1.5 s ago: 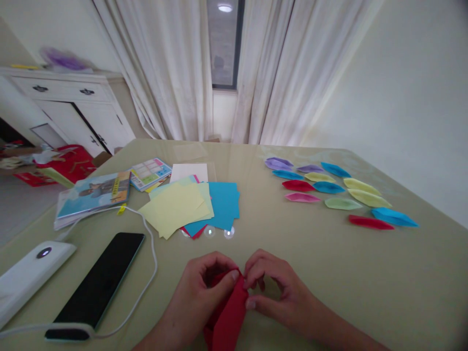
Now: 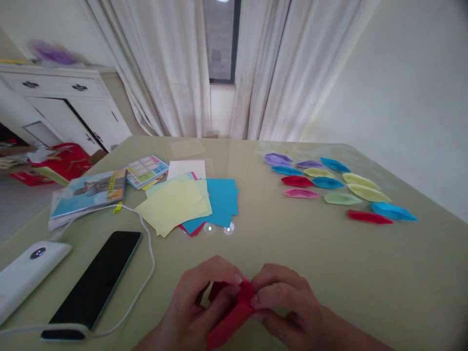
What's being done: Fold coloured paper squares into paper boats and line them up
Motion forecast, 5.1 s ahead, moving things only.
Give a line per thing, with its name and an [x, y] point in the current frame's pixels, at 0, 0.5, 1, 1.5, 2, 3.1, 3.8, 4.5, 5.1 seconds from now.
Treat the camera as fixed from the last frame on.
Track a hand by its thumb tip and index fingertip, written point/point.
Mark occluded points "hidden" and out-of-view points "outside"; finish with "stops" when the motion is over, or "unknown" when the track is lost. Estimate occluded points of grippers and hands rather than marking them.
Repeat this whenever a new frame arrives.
red paper boat: [231, 312] [224, 304] [230, 312] [235, 312] [233, 313] [240, 316] [236, 317] [239, 314] [241, 314]
left hand: [232, 287]/[240, 287] [236, 280]/[234, 270] [236, 274]/[237, 279] [236, 271]/[237, 279] [238, 276]/[241, 277] [243, 278]/[244, 284] [240, 277]/[245, 287] [243, 278]/[248, 283] [248, 286]/[250, 287]
right hand: [256, 318]/[252, 312] [253, 298]/[246, 296] [252, 297]/[245, 292] [254, 289]/[246, 290] [249, 292]/[246, 291] [251, 284]/[244, 288] [247, 292]/[247, 294] [250, 283]/[251, 288] [252, 286]/[253, 290]

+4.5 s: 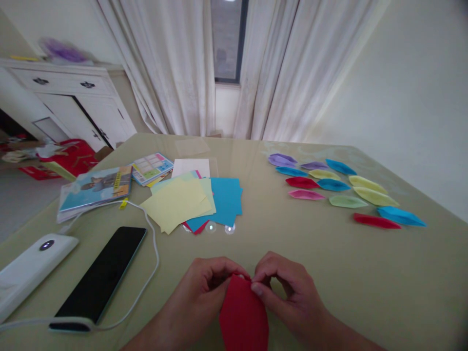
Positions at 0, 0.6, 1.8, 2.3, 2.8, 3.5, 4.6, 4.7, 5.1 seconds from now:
red paper boat: [244, 314] [245, 313] [243, 312] [241, 310] [243, 314] [236, 265] outside outside [246, 336]
left hand: [247, 278]/[252, 283] [253, 286]/[255, 287] [243, 274]/[251, 287] [240, 272]/[245, 280] [243, 270]/[245, 280] [224, 236]/[223, 235] outside/[219, 334] outside/[221, 348] [228, 326]/[229, 323]
right hand: [255, 283]/[255, 288] [256, 286]/[257, 290] [255, 281]/[256, 289] [260, 287]/[257, 294] [256, 281]/[254, 296] [252, 255]/[251, 263] [276, 347]/[272, 344] outside/[272, 350] [270, 304]/[267, 313]

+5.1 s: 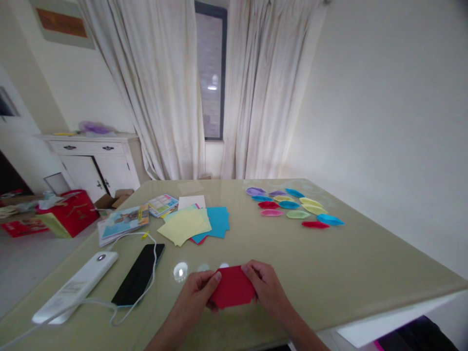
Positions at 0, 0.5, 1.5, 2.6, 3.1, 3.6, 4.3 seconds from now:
red paper boat: [233, 287] [226, 242] [227, 233] [228, 240] [237, 228] [233, 232] [231, 233]
left hand: [223, 273]/[224, 289] [222, 230]/[222, 232] [225, 230]/[224, 231] [217, 228]/[221, 235] unknown
right hand: [243, 261]/[246, 280] [229, 225]/[235, 237] [236, 224]/[236, 240] [237, 224]/[240, 240] [246, 220]/[246, 232] [242, 222]/[243, 235] [241, 223]/[241, 236]

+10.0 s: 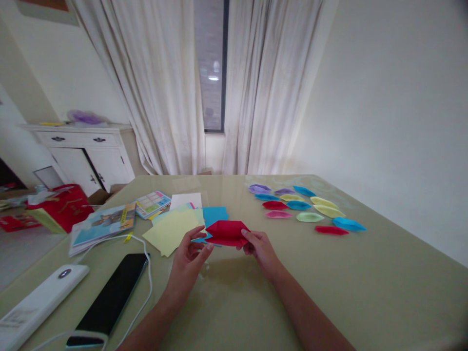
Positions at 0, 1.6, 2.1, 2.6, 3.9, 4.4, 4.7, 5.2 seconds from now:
left hand: [212, 242]/[203, 227] [201, 289]/[203, 269] unknown

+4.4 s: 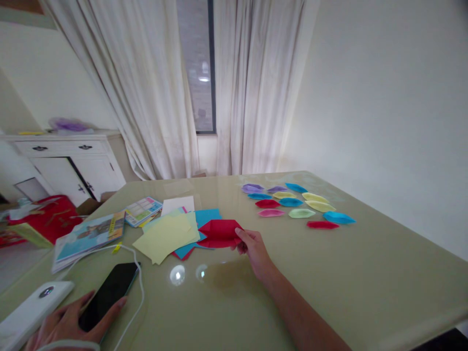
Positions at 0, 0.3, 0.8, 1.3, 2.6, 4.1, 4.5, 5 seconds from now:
red paper boat: [219, 233] [219, 235] [220, 239] [212, 237] [218, 247] [216, 247] [215, 244] [214, 244]
right hand: [235, 226]/[232, 243] [234, 227]/[232, 244] [234, 228]/[233, 246] [229, 236]/[231, 230] [229, 244]/[231, 254] [233, 258]/[224, 250] [233, 255]/[222, 249] [230, 254]/[223, 248]

